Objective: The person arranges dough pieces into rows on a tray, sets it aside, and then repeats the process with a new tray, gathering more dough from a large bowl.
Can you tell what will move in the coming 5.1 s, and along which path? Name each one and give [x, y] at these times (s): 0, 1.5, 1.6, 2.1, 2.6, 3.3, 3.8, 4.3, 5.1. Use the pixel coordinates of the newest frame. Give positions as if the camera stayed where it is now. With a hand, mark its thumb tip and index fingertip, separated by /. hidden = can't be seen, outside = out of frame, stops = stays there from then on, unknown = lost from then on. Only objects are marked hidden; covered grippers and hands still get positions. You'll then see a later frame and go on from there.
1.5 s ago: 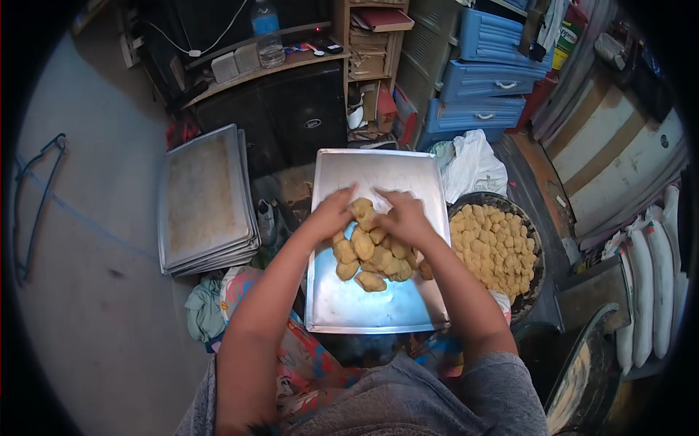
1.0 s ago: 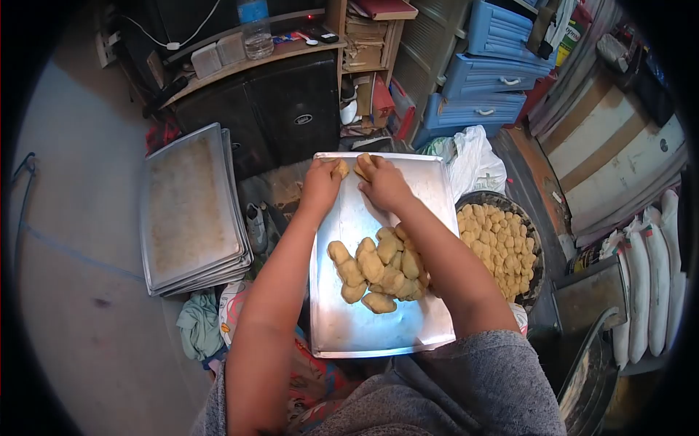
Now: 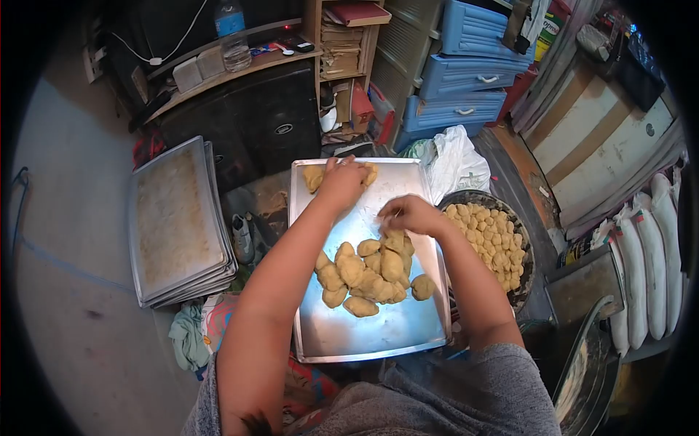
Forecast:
dough piece: hidden [386, 200] [386, 200] [363, 192] [342, 206] [349, 211] stops
dough piece: hidden hidden hidden hidden [354, 237] [377, 205] [378, 206] [379, 212] [379, 212]
left hand: [362, 184]/[366, 171] [305, 196]/[309, 177] [309, 194]/[313, 177] [321, 232]/[318, 219] [314, 214]/[312, 201] [341, 217]/[346, 204] [370, 222]/[377, 202] [369, 294]/[368, 274] [341, 254]/[345, 231]
right hand: [388, 222]/[384, 212] [402, 183]/[396, 164] [402, 186]/[395, 165] [353, 204]/[363, 187] [360, 238]/[361, 229] [383, 232]/[380, 228] [397, 215]/[402, 203] [396, 275]/[399, 265] [385, 254]/[388, 238]

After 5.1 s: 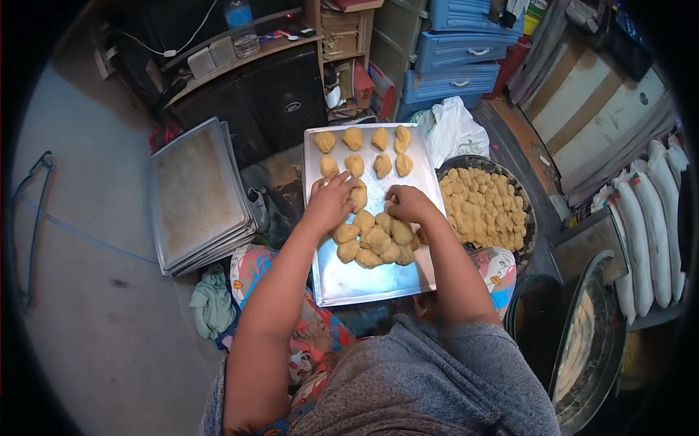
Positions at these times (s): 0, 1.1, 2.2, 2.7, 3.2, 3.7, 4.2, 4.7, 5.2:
dough piece: hidden hidden [388, 219] [416, 215] stops
dough piece: hidden hidden [350, 280] [350, 280] [351, 279] [337, 269] stops
dough piece: hidden hidden hidden [424, 237] [431, 254] stops
left hand: [350, 201]/[353, 181] [376, 220]/[377, 208] [353, 226]/[351, 213] [390, 226]/[393, 209] [359, 283]/[355, 261] [377, 285]/[380, 268] [345, 279]/[336, 259] [375, 293]/[368, 276] [395, 262]/[404, 245]
right hand: [390, 202]/[391, 188] [405, 211]/[410, 195] [391, 232]/[392, 219] [422, 216]/[423, 213] [428, 258]/[435, 244] [412, 262]/[416, 241] [388, 290]/[378, 270] [395, 296]/[389, 282] [465, 250]/[469, 227]

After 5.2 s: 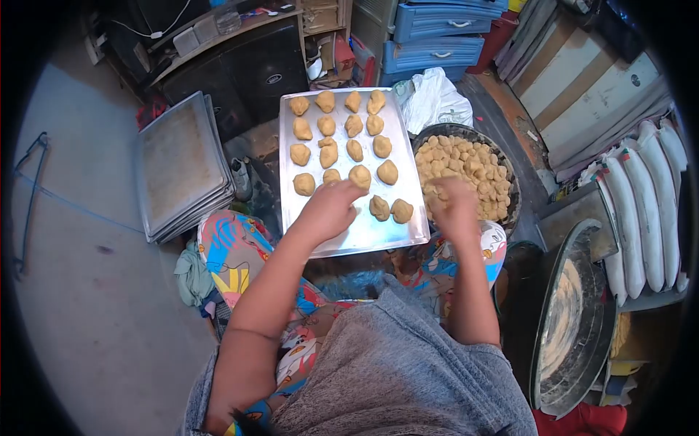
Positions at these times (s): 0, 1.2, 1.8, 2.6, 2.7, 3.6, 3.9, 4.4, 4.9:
left hand: [359, 211]/[369, 195] [301, 190]/[290, 176] [343, 196]/[339, 178] [326, 132]/[321, 122] [330, 132]/[326, 125] [312, 108]/[305, 97] [307, 132]/[300, 120] [297, 160]/[294, 147] [305, 182]/[295, 167]
right hand: [433, 201]/[435, 177] [389, 185]/[394, 165] [360, 189]/[360, 170] [353, 132]/[350, 116] [355, 131]/[351, 115] [352, 109]/[350, 91] [370, 123]/[374, 110] [379, 137]/[383, 125] [389, 160]/[394, 142]

